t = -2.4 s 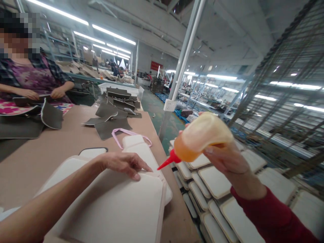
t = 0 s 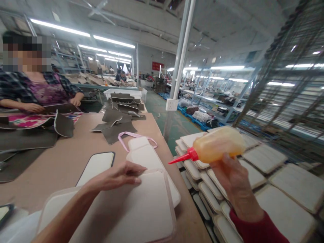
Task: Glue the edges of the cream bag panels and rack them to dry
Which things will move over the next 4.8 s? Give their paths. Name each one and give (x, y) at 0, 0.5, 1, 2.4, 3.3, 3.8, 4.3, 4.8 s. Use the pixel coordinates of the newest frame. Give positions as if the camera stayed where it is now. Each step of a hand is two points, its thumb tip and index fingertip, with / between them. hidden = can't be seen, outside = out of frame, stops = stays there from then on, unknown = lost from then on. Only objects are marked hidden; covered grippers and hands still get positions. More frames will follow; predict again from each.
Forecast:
glue squeeze bottle with red nozzle: (215, 146) (207, 149) (208, 148) (208, 153) (210, 162) (211, 164) (213, 163) (216, 161)
cream bag panel: (119, 209) (110, 208) (107, 207) (108, 208) (108, 205) (108, 202) (110, 196) (118, 190)
left hand: (143, 183)/(146, 187) (138, 181)/(148, 183) (138, 181)/(150, 184) (137, 174)/(146, 178) (134, 167)/(142, 171) (133, 164)/(142, 165) (130, 159)/(140, 158) (130, 153)/(139, 149)
right hand: (221, 150)/(217, 135) (214, 154)/(213, 137) (215, 154)/(212, 133) (214, 162)/(208, 141) (216, 172)/(211, 142) (208, 173)/(206, 148) unknown

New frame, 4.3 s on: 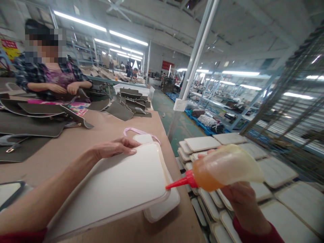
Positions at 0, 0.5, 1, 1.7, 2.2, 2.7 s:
glue squeeze bottle with red nozzle: (224, 169) (226, 168) (222, 166) (213, 163) (209, 161) (206, 161)
cream bag panel: (115, 188) (123, 183) (130, 179) (133, 181) stops
left hand: (137, 154)/(146, 155) (137, 148)/(146, 145) (140, 149)/(145, 145) (140, 148)/(144, 143) (139, 146)/(144, 143) (141, 145)/(144, 142)

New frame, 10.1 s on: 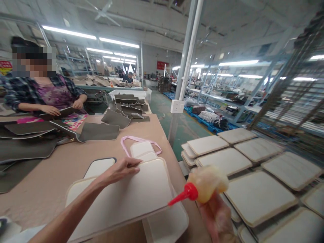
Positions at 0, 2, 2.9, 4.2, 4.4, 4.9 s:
glue squeeze bottle with red nozzle: (205, 185) (253, 218) (256, 230) (256, 228) (250, 220) (231, 205)
cream bag panel: (127, 197) outside outside (102, 230) (107, 226) (118, 225)
left hand: (142, 170)/(143, 172) (120, 215)/(134, 205) (118, 194)/(129, 192) (119, 182)/(132, 168) (123, 181)/(134, 167) (127, 182)/(135, 171)
right hand: (212, 188)/(205, 178) outside/(247, 183) outside/(252, 185) outside/(269, 194) (251, 238)/(263, 190) (233, 221)/(243, 184)

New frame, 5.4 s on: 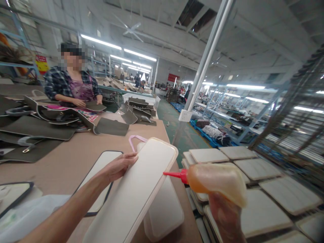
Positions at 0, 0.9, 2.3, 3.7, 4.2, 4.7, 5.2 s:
glue squeeze bottle with red nozzle: (213, 180) (206, 181) (206, 188) (200, 196) (198, 196) (194, 198) (195, 174)
cream bag panel: (136, 189) (136, 192) (140, 186) (139, 171) (138, 170) (134, 176) (129, 183)
left hand: (144, 160)/(144, 156) (143, 157)/(143, 157) (148, 147)/(145, 148) (145, 142)/(139, 143) (140, 142)/(138, 140) unknown
right hand: (211, 186)/(221, 172) (206, 187)/(209, 166) (204, 197)/(210, 178) (197, 207)/(198, 177) (192, 211)/(201, 177) (198, 204)/(201, 186) (203, 173)/(198, 171)

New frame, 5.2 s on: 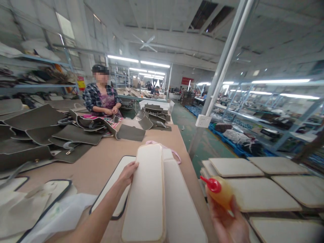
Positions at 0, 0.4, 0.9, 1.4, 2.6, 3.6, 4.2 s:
glue squeeze bottle with red nozzle: (219, 191) (211, 183) (226, 180) (231, 182) (222, 181) (205, 179) (197, 180)
cream bag panel: (147, 191) (147, 192) (142, 195) (141, 200) (135, 206) (172, 187) (167, 184)
left hand: (144, 163)/(140, 163) (149, 167)/(146, 167) (143, 171)/(145, 169) (143, 176)/(148, 174) (142, 178)/(147, 179) (168, 158)/(164, 161) (168, 157)/(162, 159)
right hand: (230, 192)/(223, 187) (222, 184)/(215, 181) (233, 178)/(229, 173) (233, 184)/(234, 175) (227, 181)/(219, 162) (209, 183)/(209, 168) (202, 180)/(201, 166)

